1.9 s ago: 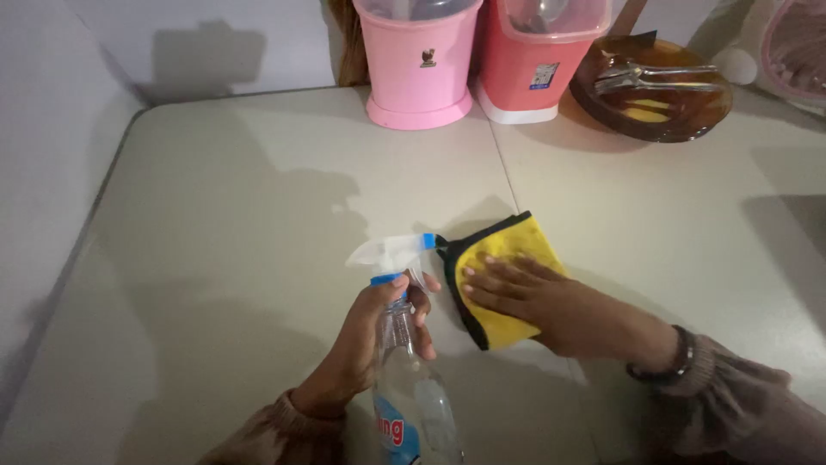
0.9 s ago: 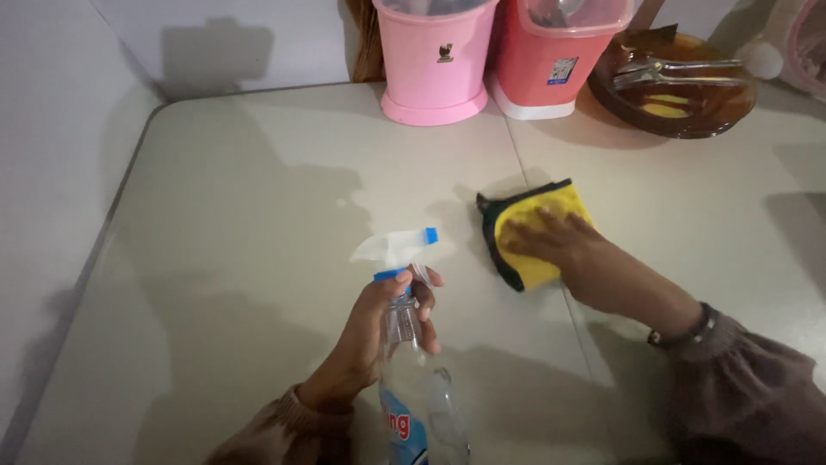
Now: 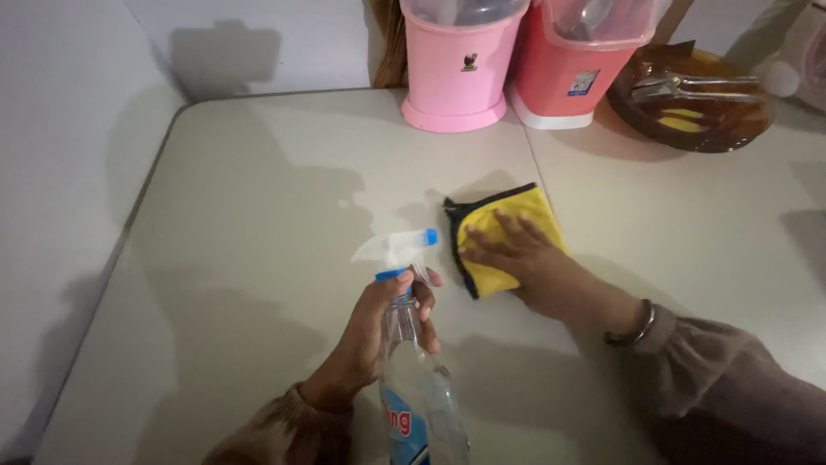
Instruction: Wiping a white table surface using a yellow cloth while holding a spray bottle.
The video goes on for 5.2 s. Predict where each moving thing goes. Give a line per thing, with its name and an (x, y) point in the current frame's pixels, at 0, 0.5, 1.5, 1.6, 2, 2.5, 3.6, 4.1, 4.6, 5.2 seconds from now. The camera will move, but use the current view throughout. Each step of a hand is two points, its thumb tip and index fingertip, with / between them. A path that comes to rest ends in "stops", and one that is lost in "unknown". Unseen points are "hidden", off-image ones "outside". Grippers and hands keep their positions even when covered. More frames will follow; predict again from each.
yellow cloth with black trim: (505, 239) (510, 243) (448, 259) (453, 270) (456, 237) (474, 248) (503, 311) (494, 291) (521, 259) (549, 260)
clear spray bottle with blue nozzle: (409, 353) (405, 355) (392, 353) (389, 353) (388, 354) (390, 358) (391, 357) (386, 354) (398, 354) (454, 356)
left hand: (401, 273)/(437, 283) (399, 274)/(432, 285) (386, 278)/(422, 289) (385, 277)/(419, 287) (380, 277)/(419, 288) (382, 277)/(418, 289) (382, 277)/(420, 291) (380, 280)/(417, 291) (391, 284)/(428, 300) (454, 287)/(490, 302)
right hand: (511, 287)/(465, 253) (529, 289)/(483, 246) (482, 313)/(412, 286) (492, 318)/(414, 302) (474, 277)/(420, 258) (503, 283)/(444, 268) (560, 349)/(468, 338) (542, 335)/(454, 316) (561, 304)/(481, 270) (573, 303)/(509, 268)

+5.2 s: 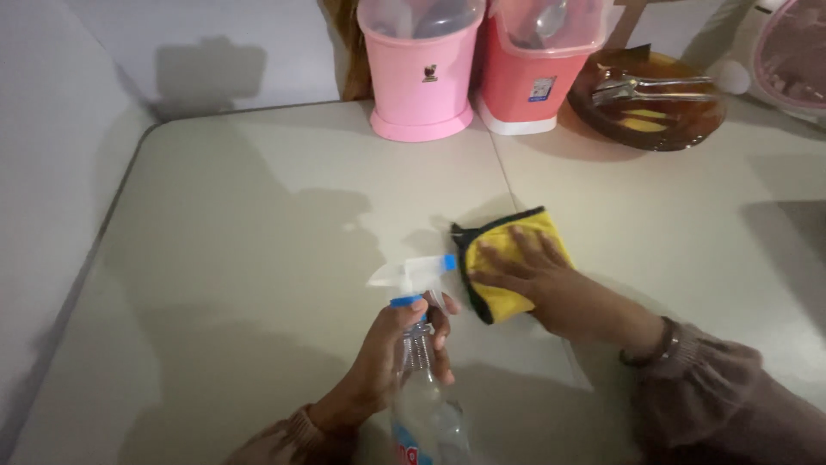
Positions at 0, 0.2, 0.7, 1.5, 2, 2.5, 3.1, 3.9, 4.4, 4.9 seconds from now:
yellow cloth with black trim: (514, 264) (508, 302) (519, 259) (532, 279) (538, 260) (553, 238) (551, 229) (567, 258) (570, 236) (584, 244)
left hand: (414, 301)/(453, 313) (434, 301)/(469, 310) (422, 303)/(460, 316) (415, 305)/(454, 319) stops
right hand: (541, 305)/(476, 274) (537, 354)/(455, 325) (534, 306)/(474, 268) (565, 320)/(494, 296) (551, 315)/(494, 275) (574, 284)/(508, 248) (565, 272)/(507, 238) (600, 293)/(524, 266) (588, 284)/(531, 240) (587, 298)/(552, 253)

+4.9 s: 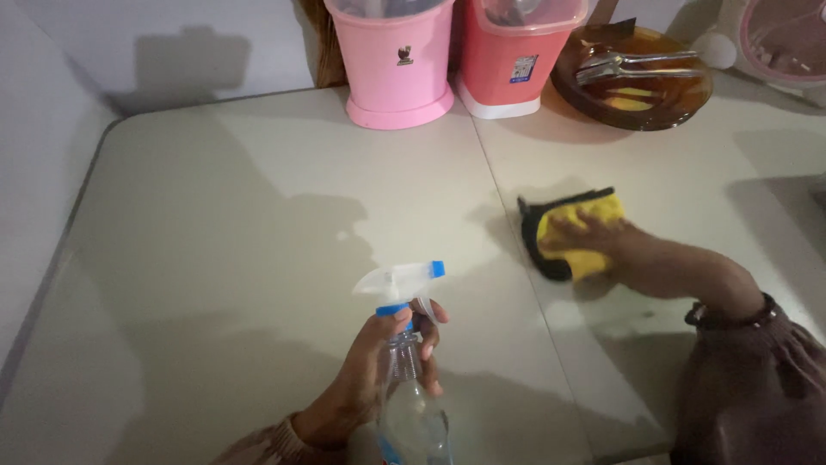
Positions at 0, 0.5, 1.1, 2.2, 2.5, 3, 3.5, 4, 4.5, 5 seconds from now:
yellow cloth with black trim: (573, 234) (556, 253) (538, 243) (546, 230) (560, 231) (559, 257) (556, 268) (549, 256) (560, 252) (573, 256)
clear spray bottle with blue nozzle: (405, 377) (402, 375) (404, 376) (403, 377) (401, 376) (402, 376) (402, 377) (403, 378) (401, 378) (389, 368)
left hand: (401, 309)/(440, 321) (398, 305)/(440, 320) (398, 305)/(438, 317) (400, 310)/(439, 323) (399, 313)/(438, 324) (399, 311)/(438, 324) (400, 310)/(441, 326) (401, 311)/(440, 324) (396, 315)/(431, 330) (386, 315)/(424, 323)
right hand: (576, 289)/(540, 244) (576, 310)/(517, 266) (552, 297)/(494, 256) (564, 281)/(505, 236) (571, 278)/(527, 235) (578, 316)/(518, 264) (573, 322)/(508, 277) (552, 305)/(497, 262) (572, 299)/(512, 261) (574, 302)/(531, 263)

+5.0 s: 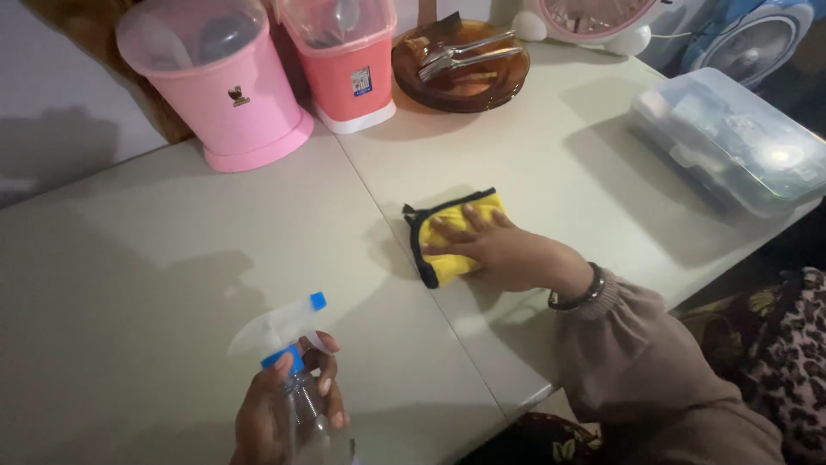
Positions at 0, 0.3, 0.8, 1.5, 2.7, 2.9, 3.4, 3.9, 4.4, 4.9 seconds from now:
yellow cloth with black trim: (460, 238) (440, 276) (450, 252) (450, 241) (455, 245) (445, 281) (463, 271) (396, 246) (403, 225) (414, 248)
clear spray bottle with blue nozzle: (302, 408) (301, 410) (304, 408) (312, 413) (311, 406) (308, 400) (304, 403) (310, 399) (316, 386) (321, 410)
left hand: (283, 357)/(332, 349) (284, 359)/(331, 354) (283, 360)/(335, 353) (289, 359)/(341, 352) (290, 361)/(343, 358) (293, 367)/(320, 355) (286, 367)/(338, 362) (298, 363)/(345, 361) (298, 348)/(353, 345) (293, 361)/(352, 349)
right hand: (473, 279)/(425, 256) (471, 309)/(406, 309) (485, 289)/(416, 269) (476, 285)/(412, 260) (500, 295)/(418, 261) (479, 316)/(410, 306) (515, 299)/(436, 290) (422, 281)/(361, 261) (438, 258)/(375, 245) (455, 278)/(387, 269)

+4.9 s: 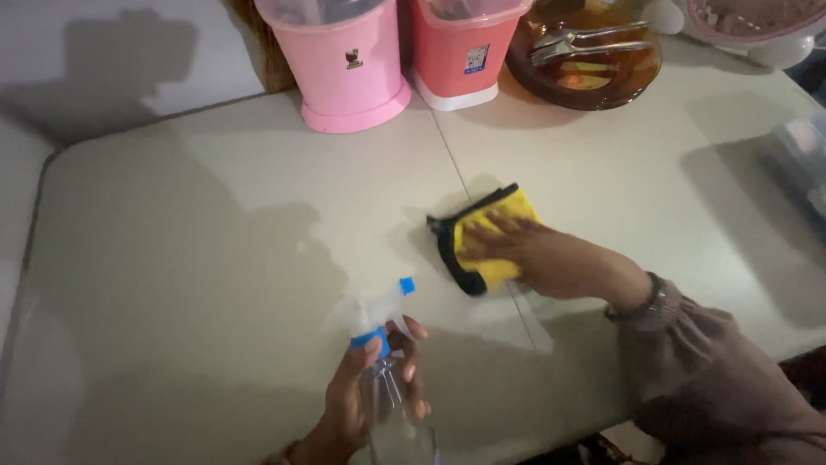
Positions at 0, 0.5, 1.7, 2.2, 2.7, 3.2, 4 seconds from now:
yellow cloth with black trim: (488, 240) (445, 272) (439, 251) (445, 266) (452, 239) (462, 215) (458, 277)
right hand: (525, 279)/(457, 257) (490, 297)/(420, 299) (474, 293)/(406, 280) (479, 312)/(402, 297) (479, 274)/(409, 263) (458, 266)/(411, 225) (493, 315)/(413, 302)

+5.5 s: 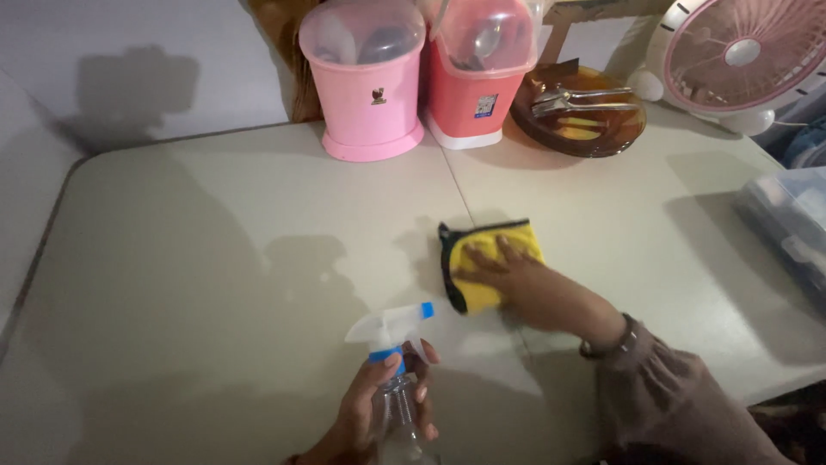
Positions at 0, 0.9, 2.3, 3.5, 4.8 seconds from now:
yellow cloth with black trim: (492, 264) (481, 265) (507, 331) (510, 345) (467, 338)
clear spray bottle with blue nozzle: (399, 403) (402, 407) (400, 413) (390, 416) (356, 416)
left hand: (390, 354)/(430, 360) (394, 352)/(435, 359) (396, 362)/(442, 374) (383, 361)/(429, 372) (347, 361)/(397, 368)
right hand: (512, 307)/(453, 276) (491, 306)/(441, 276) (547, 353)/(481, 353) (546, 386)/(491, 384) (516, 374)/(431, 372)

